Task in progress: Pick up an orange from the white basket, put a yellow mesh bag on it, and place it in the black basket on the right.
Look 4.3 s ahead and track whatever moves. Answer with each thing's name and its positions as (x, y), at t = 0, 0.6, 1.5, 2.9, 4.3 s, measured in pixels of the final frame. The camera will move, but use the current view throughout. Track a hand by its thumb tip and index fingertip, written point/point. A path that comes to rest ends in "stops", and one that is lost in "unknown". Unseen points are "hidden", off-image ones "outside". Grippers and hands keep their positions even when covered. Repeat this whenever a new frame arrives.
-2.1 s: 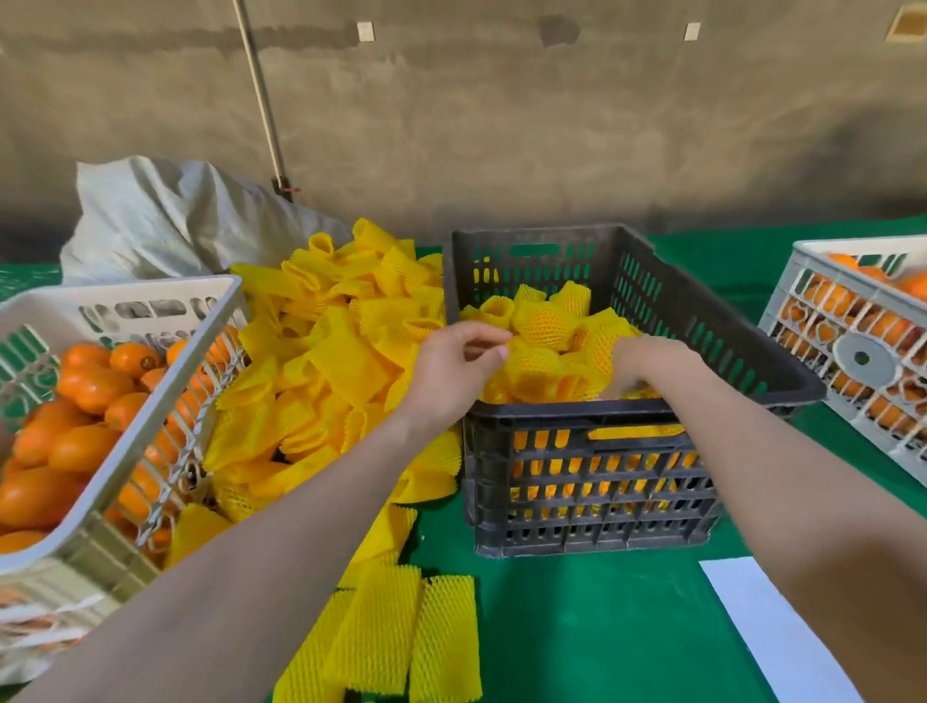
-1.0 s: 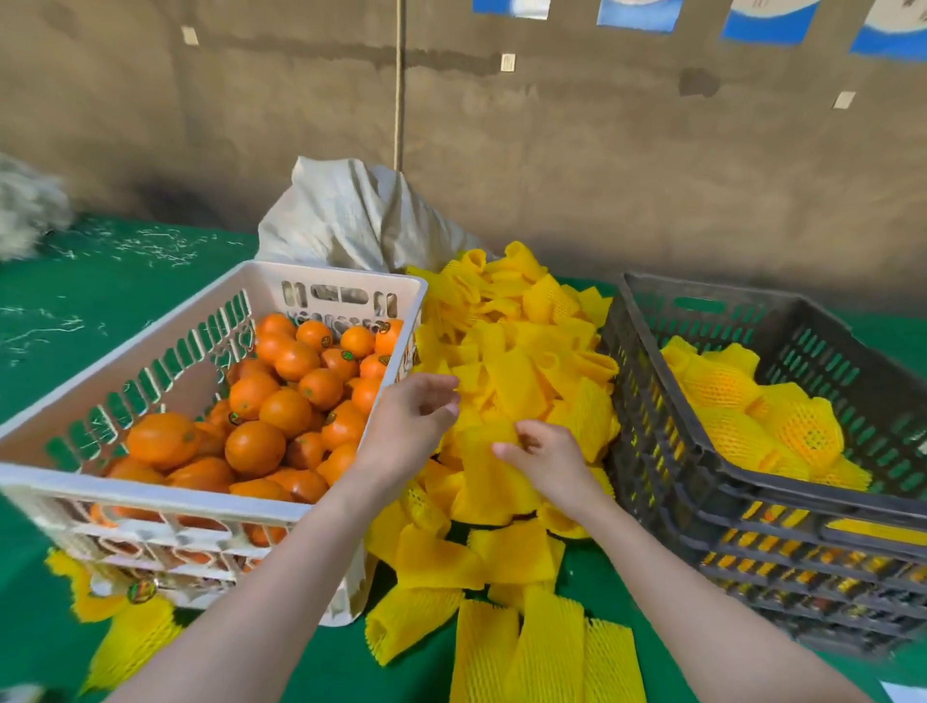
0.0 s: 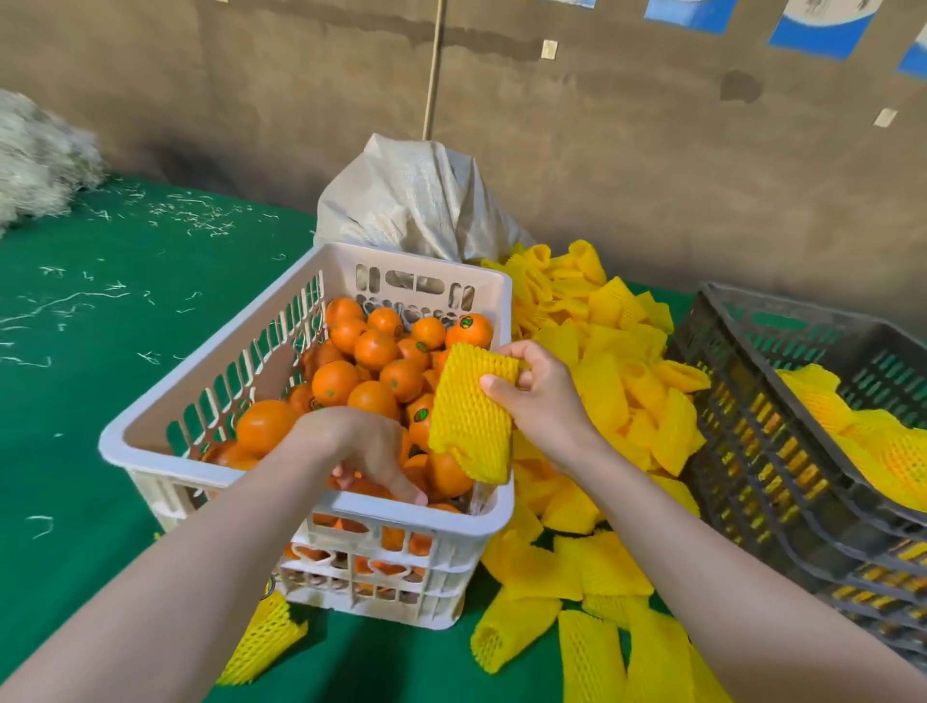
yellow foam mesh sleeve: (474, 412) (517, 410) (689, 513) (662, 488) (706, 471)
orange: hidden (421, 379) (640, 400) (658, 407) (690, 460)
left hand: (427, 500)/(380, 486) (431, 358)/(421, 361) (670, 389)/(618, 355) (643, 392)/(640, 391) (652, 393)/(669, 455)
right hand: (478, 376)/(489, 360) (521, 383)/(522, 368) (687, 451)/(648, 442) (726, 436)/(707, 473) (709, 427)/(697, 466)

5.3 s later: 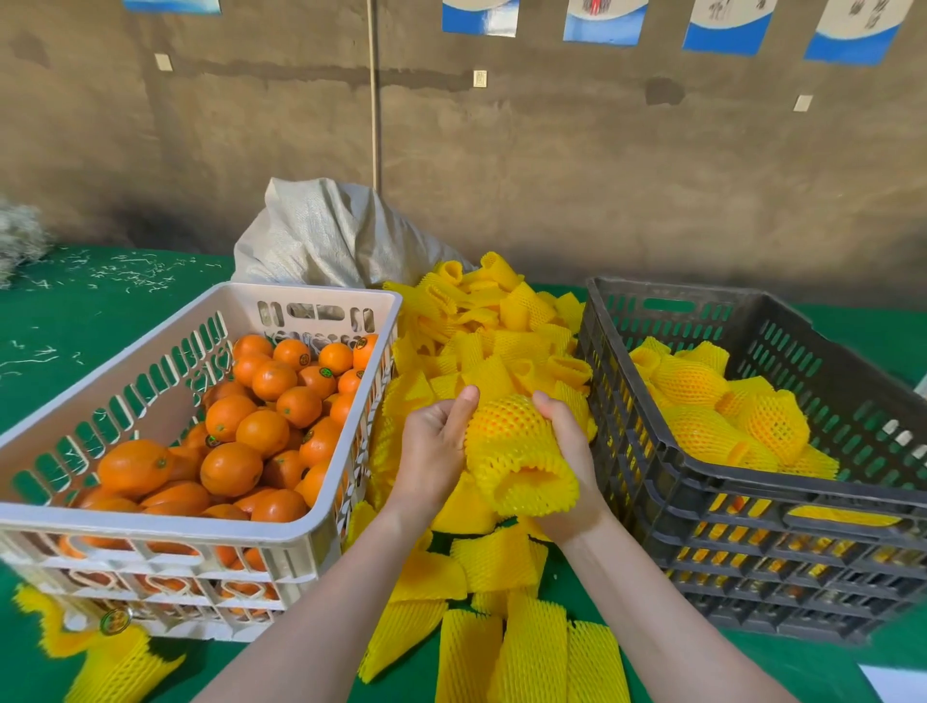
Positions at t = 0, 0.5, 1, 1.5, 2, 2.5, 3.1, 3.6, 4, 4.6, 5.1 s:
yellow foam mesh sleeve: (517, 455) (520, 473) (497, 445) (510, 437) (498, 452) (494, 460) (493, 444) (504, 429) (506, 436) (520, 454) (517, 473)
orange: (507, 438) (502, 453) (497, 422) (501, 424) (497, 434) (494, 448) (486, 442) (502, 428) (503, 429) (517, 443) (515, 467)
left hand: (473, 386)/(469, 435) (491, 396)/(470, 424) (452, 384)/(459, 439) (459, 379)/(488, 415) (476, 388)/(493, 419) (489, 388)/(488, 410) (436, 379)/(453, 410) (463, 373)/(472, 388) (481, 375)/(491, 388) (482, 383)/(477, 433) (502, 393)/(468, 436)
right hand: (529, 400)/(506, 416) (493, 408)/(492, 413) (529, 380)/(521, 384) (517, 388)/(512, 398) (524, 386)/(508, 415) (521, 378)/(520, 424) (560, 387)/(526, 412) (542, 406)/(534, 418) (550, 376)/(518, 384) (538, 387)/(507, 392) (515, 419)/(500, 431)

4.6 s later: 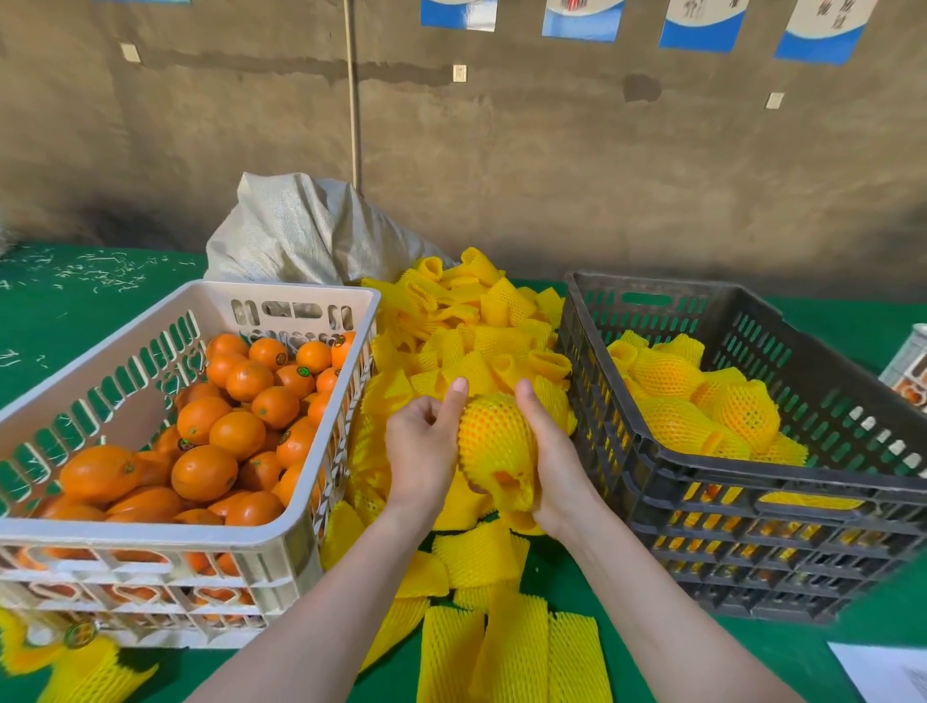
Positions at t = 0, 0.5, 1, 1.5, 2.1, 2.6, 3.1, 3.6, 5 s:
yellow foam mesh sleeve: (497, 449) (493, 468) (483, 434) (497, 451) (479, 430) (521, 412) (703, 334) (652, 318) hidden
orange: (494, 438) (490, 462) (478, 443) (495, 459) (477, 435) (521, 412) (702, 340) (655, 324) hidden
left hand: (458, 379)/(454, 429) (478, 388)/(444, 433) (470, 376)/(495, 399) (530, 451)/(515, 412) (468, 369)/(471, 383) (489, 370)/(509, 355) (649, 351)/(636, 325) (662, 414)/(649, 401) (478, 368)/(483, 371)
right hand: (513, 381)/(484, 387) (491, 414)/(476, 426) (480, 409)/(492, 395) (515, 364)/(541, 417) (522, 402)/(507, 377) (484, 420)/(529, 361) (675, 333)/(719, 311) (642, 326)/(675, 300) (489, 444)/(489, 421)

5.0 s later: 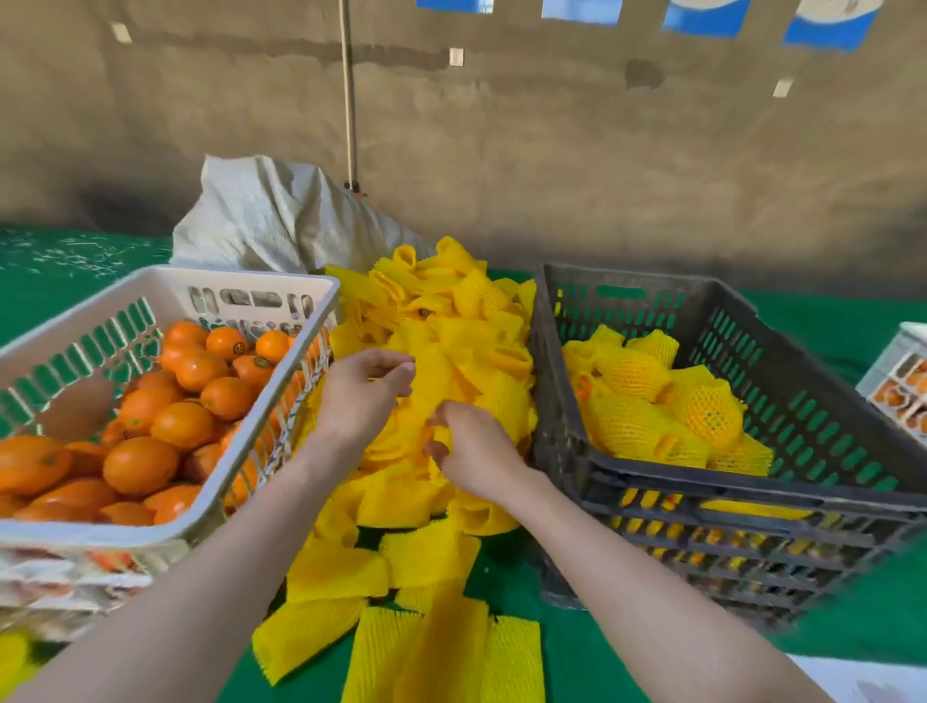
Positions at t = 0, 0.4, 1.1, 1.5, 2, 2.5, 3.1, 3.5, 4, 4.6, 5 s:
yellow foam mesh sleeve: hidden (441, 454) (304, 437) (217, 409) (226, 414) (312, 432) (367, 500) (357, 510) (404, 471) (387, 479) (367, 483)
orange: hidden hidden hidden hidden (235, 444) (272, 332) (343, 388) (363, 410) (385, 440) (383, 459) (371, 469)
left hand: (409, 363)/(416, 366) (342, 413)/(351, 420) (297, 390)/(288, 371) (209, 484)/(188, 476) (256, 444)/(260, 413) (277, 360)/(288, 287) (326, 349)/(351, 347) (318, 360)/(355, 383) (332, 386)/(391, 408) (349, 383)/(384, 411) (364, 404)/(402, 412)
right hand: (428, 442)/(432, 417) (437, 450)/(442, 441) (283, 396)/(298, 391) (221, 384)/(241, 396) (232, 388)/(238, 401) (288, 402)/(268, 381) (367, 428)/(379, 433) (355, 417)/(396, 468) (418, 372)/(417, 415) (400, 389)/(410, 423) (408, 382)/(417, 434)

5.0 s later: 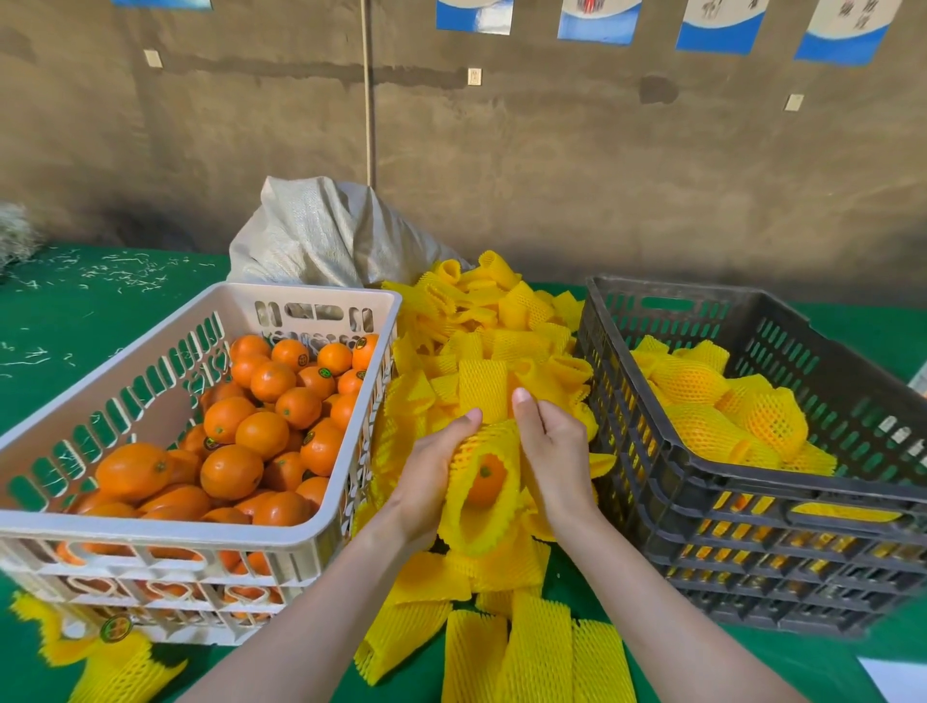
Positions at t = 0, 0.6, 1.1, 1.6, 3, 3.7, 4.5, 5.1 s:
yellow foam mesh sleeve: (482, 486) (508, 456) (518, 458) (496, 458) (729, 340) (776, 405) (818, 463) (818, 463)
orange: (485, 473) (493, 451) (509, 456) (498, 456) (765, 355) (795, 415) (820, 465) (820, 465)
yellow foam mesh sleeve: hidden hidden hidden hidden hidden hidden (562, 451) (504, 413)
left hand: (482, 411)/(505, 419) (459, 390)/(483, 419) (469, 385)/(474, 434) (475, 389)/(495, 427) (677, 386)/(667, 368) (767, 440)/(749, 432) (514, 396)/(526, 399) (469, 398)/(437, 380)
right hand: (515, 390)/(530, 439) (526, 400)/(471, 425) (526, 411)/(498, 416) (511, 406)/(500, 416) (696, 347)/(752, 314) (784, 474)/(793, 450) (564, 468)/(550, 427) (523, 411)/(521, 388)

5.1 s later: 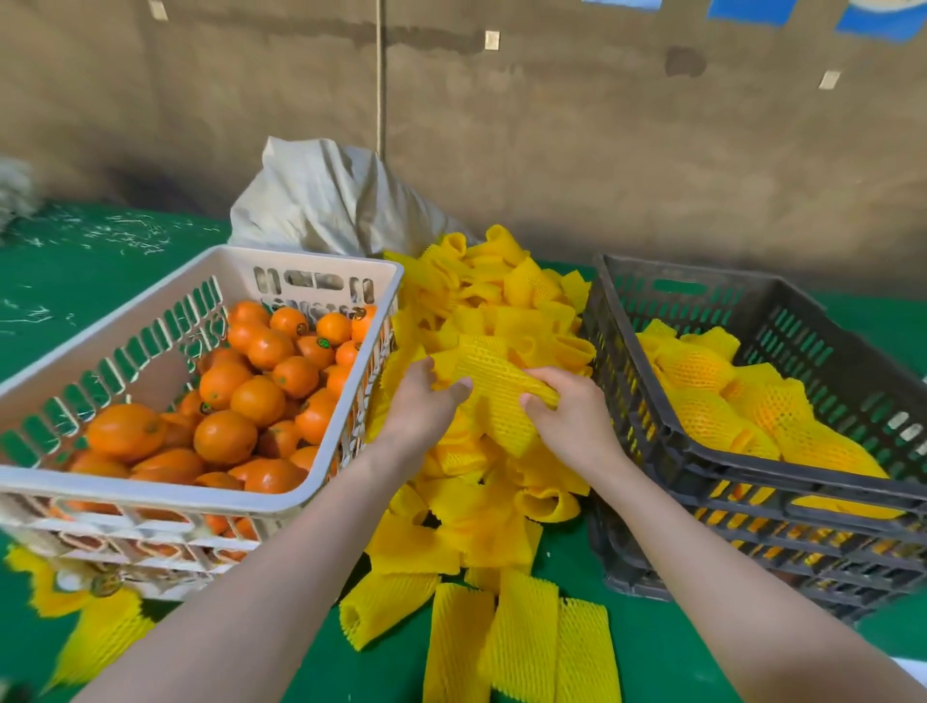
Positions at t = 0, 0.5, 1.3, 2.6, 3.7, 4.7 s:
yellow foam mesh sleeve: (501, 391) (394, 405) (247, 422) (480, 404) (483, 443) (511, 444)
large oval orange: (125, 432) (125, 432) (131, 437) (444, 360) (482, 401) (504, 424)
left hand: (465, 374)/(434, 354) (394, 356)/(396, 334) (162, 438)/(163, 419) (474, 387)/(465, 325) (485, 370)/(487, 374) (481, 363)/(503, 399)
right hand: (521, 389)/(520, 366) (379, 342)/(376, 320) (227, 382)/(228, 369) (489, 350)/(491, 349) (514, 343)/(510, 385) (520, 363)/(479, 380)

